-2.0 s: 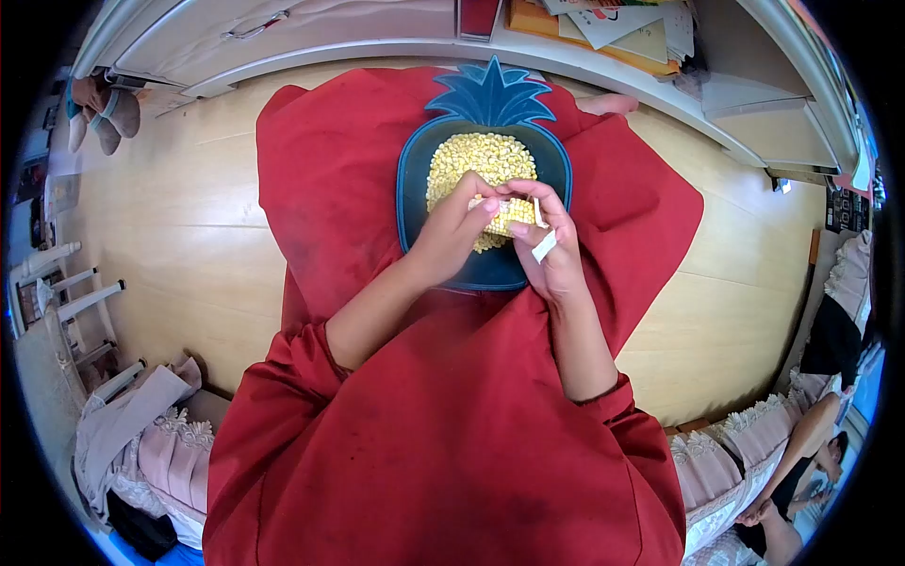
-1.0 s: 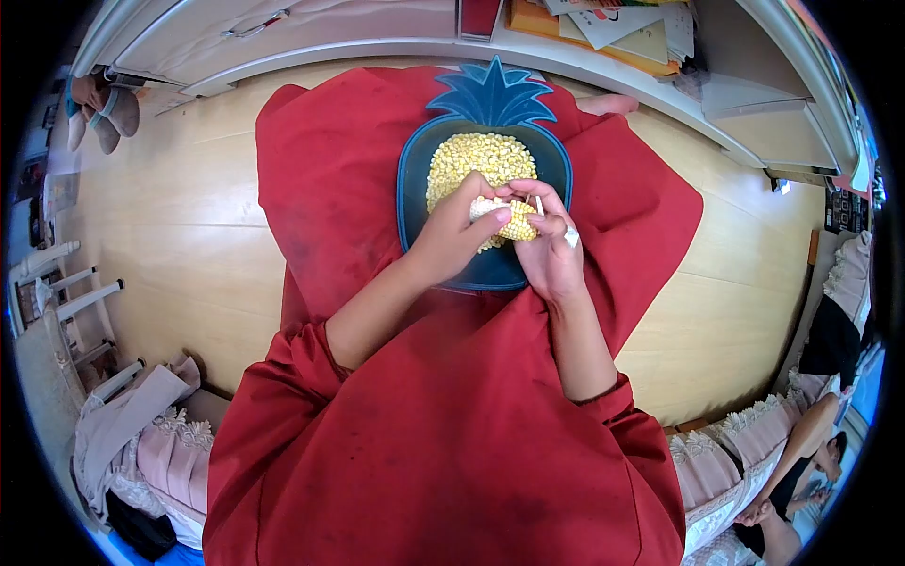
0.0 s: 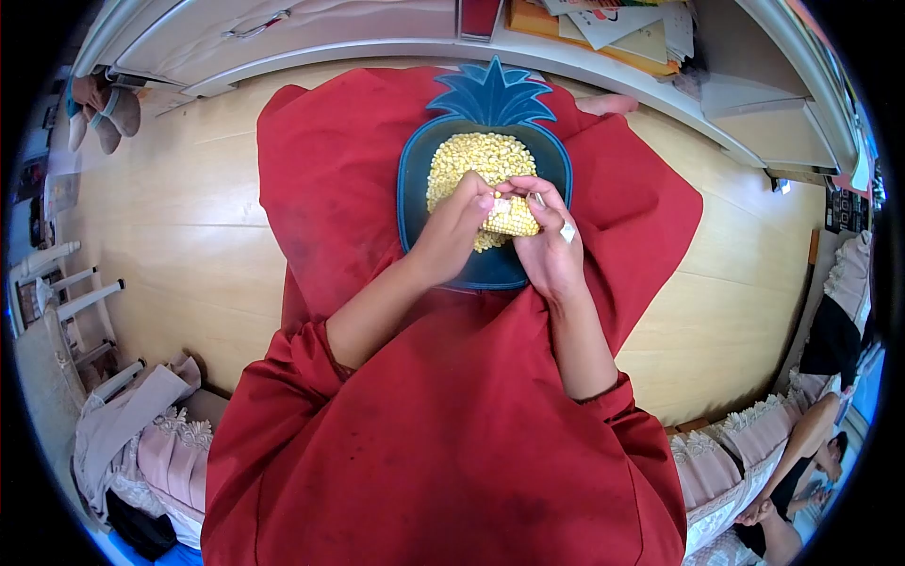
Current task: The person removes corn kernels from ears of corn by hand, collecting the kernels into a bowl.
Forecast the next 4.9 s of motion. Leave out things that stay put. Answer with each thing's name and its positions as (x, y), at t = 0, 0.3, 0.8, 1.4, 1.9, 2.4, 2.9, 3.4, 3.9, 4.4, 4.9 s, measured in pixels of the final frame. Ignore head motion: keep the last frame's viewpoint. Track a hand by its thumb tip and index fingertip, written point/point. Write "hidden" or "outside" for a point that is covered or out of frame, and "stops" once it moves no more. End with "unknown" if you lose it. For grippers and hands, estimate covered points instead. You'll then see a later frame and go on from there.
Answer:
left hand: (489, 201)/(490, 205) (504, 211)/(499, 203) (496, 206)/(498, 201) (495, 208)/(499, 199) (498, 208)/(497, 200) (496, 201)/(495, 203) (500, 208)/(497, 199) (496, 212)/(495, 203) (500, 211)/(496, 205) (504, 212)/(496, 205) (496, 207)/(491, 206)

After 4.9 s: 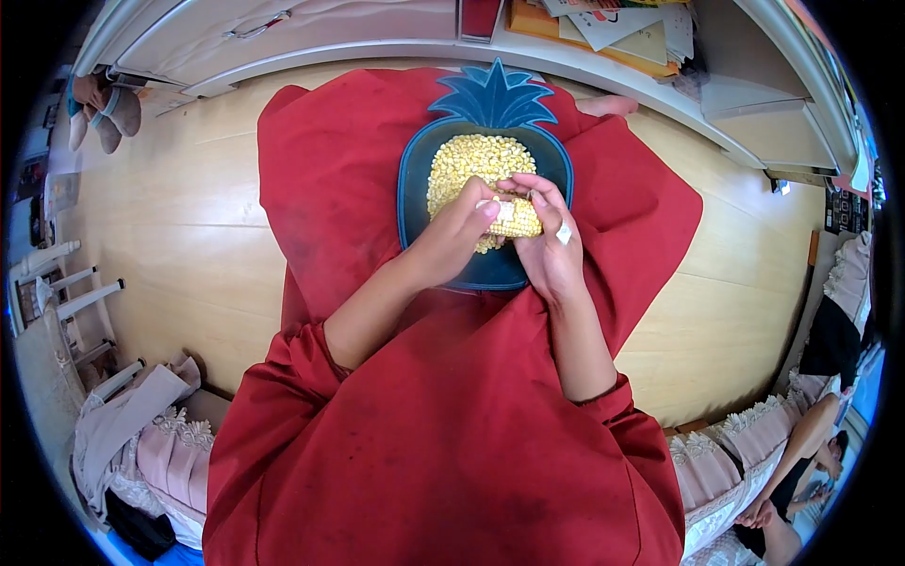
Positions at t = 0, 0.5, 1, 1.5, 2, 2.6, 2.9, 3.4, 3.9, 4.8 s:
left hand: (496, 208)/(491, 207) (504, 211)/(495, 206) (511, 220)/(499, 206) (507, 217)/(501, 204) (507, 218)/(496, 206) (510, 216)/(496, 204) (510, 218)/(494, 207) (495, 200)/(504, 197) (500, 211)/(496, 208) (503, 209)/(502, 204)

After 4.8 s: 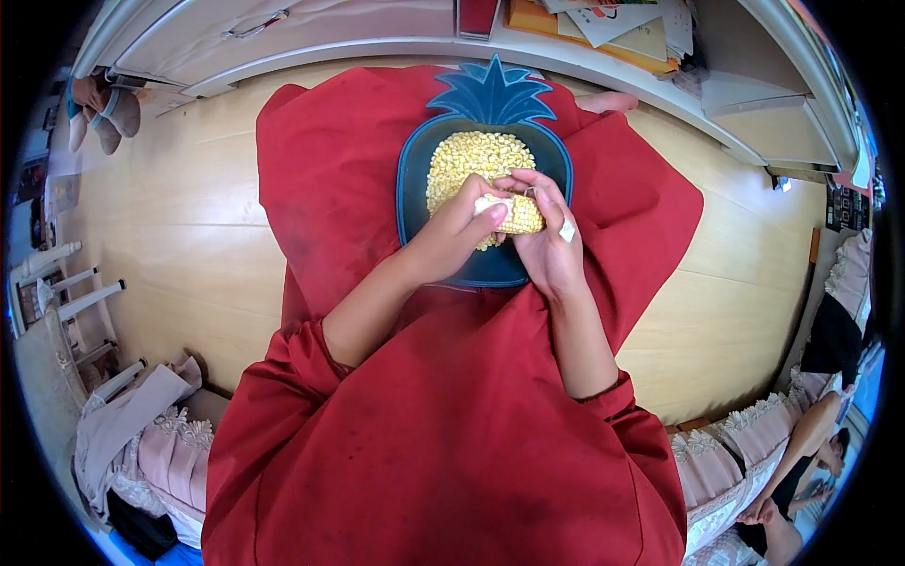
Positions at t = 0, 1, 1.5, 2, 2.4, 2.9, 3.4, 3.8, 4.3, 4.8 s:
left hand: (502, 206)/(502, 201) (490, 192)/(499, 199) (499, 206)/(503, 201) (496, 200)/(500, 195) (501, 209)/(500, 200) (505, 217)/(502, 200) (509, 213)/(504, 196) (511, 215)/(506, 199) (498, 203)/(496, 197) (494, 202)/(496, 201)

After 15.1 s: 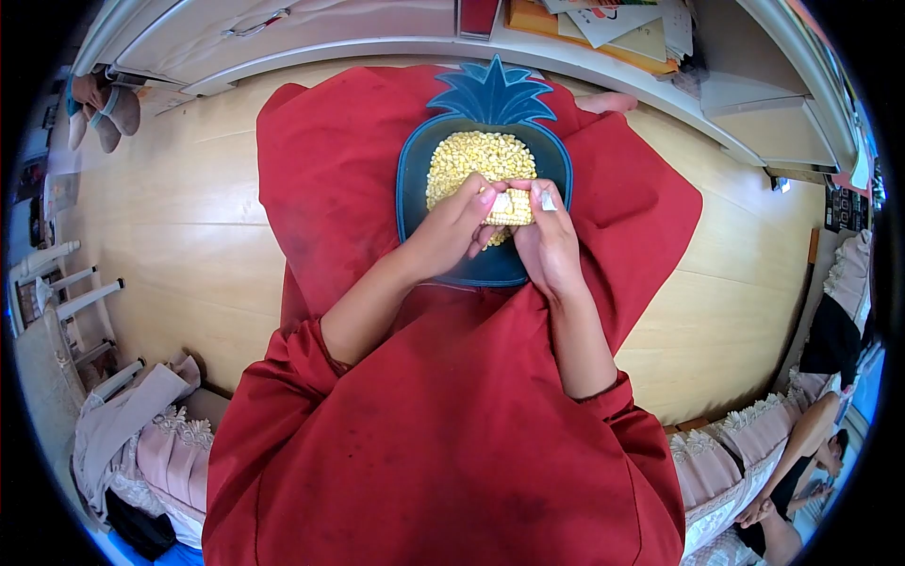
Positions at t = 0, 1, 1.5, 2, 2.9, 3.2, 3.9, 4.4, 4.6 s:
left hand: (489, 189)/(500, 203) (487, 186)/(500, 197) (509, 210)/(502, 200) (505, 205)/(498, 205) (502, 203)/(497, 204) (501, 195)/(507, 197) (496, 193)/(496, 200) (503, 202)/(493, 205) (505, 202)/(496, 202)

